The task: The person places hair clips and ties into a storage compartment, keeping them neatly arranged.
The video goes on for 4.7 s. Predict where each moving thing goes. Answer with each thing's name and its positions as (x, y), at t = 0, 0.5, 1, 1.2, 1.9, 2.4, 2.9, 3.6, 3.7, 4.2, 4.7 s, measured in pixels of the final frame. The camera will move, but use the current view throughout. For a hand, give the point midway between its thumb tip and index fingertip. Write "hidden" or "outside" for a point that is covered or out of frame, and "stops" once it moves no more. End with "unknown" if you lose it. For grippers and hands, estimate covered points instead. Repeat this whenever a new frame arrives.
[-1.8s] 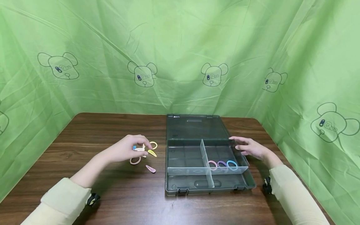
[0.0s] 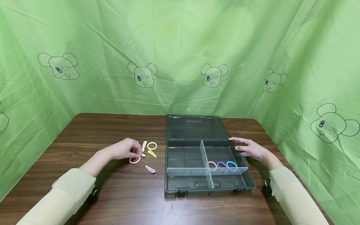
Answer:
pink hair tie: (135, 159) (135, 160) (135, 159) (137, 158) (146, 153) (159, 146) (172, 140) (195, 139) (199, 139) (209, 144) (212, 148)
left hand: (137, 158) (137, 159) (137, 157) (138, 156) (147, 149) (159, 142) (172, 135) (197, 134) (200, 135) (212, 140) (215, 145)

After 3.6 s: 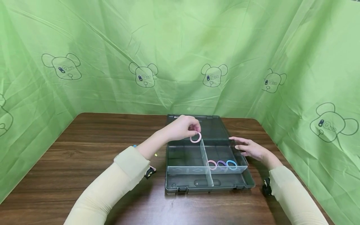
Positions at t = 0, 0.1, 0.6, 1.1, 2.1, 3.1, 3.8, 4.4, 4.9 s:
pink hair tie: (195, 137) (198, 138) (209, 143) (212, 147) (210, 155) stops
left hand: (196, 133) (200, 133) (211, 139) (215, 144) (213, 154) (213, 149) (200, 144) (185, 142) (168, 141)

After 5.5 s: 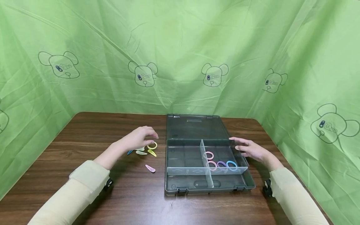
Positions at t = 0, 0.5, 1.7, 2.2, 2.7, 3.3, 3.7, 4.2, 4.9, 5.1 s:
yellow hair tie: (152, 146) (152, 146) (151, 145) (151, 145) (152, 140) (159, 135) (168, 133) (182, 130) (201, 129) (206, 131)
left hand: (154, 142) (152, 142) (152, 144) (151, 142) (152, 138) (160, 133) (169, 130) (183, 125) (203, 125) (208, 126)

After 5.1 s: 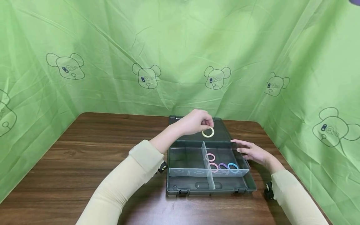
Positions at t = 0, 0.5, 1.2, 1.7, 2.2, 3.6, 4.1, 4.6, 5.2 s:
yellow hair tie: (208, 132) (219, 137) (221, 151) (221, 158) stops
left hand: (210, 128) (221, 133) (224, 148) (224, 156) (224, 157) (219, 146) (211, 148) (199, 148) (172, 147)

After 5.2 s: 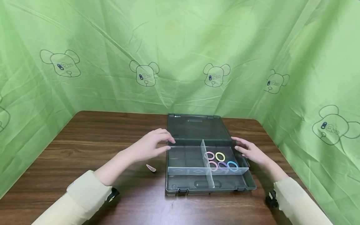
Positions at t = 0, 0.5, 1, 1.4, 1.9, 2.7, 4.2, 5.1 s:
pink snap hair clip: (151, 168) (151, 168) (151, 168) (151, 168) (152, 170) (153, 170) (170, 147) (185, 147)
left hand: (171, 146) (157, 153) (154, 163) (154, 169) (154, 172) (152, 172) (168, 148) (187, 146)

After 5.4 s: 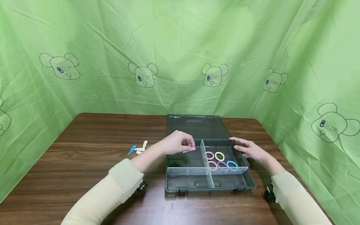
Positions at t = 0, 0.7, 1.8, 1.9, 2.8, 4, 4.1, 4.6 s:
pink snap hair clip: (189, 149) (195, 163) (195, 167) stops
left hand: (193, 150) (198, 164) (197, 166) (197, 165) (184, 155) (154, 149) (153, 149) (152, 154)

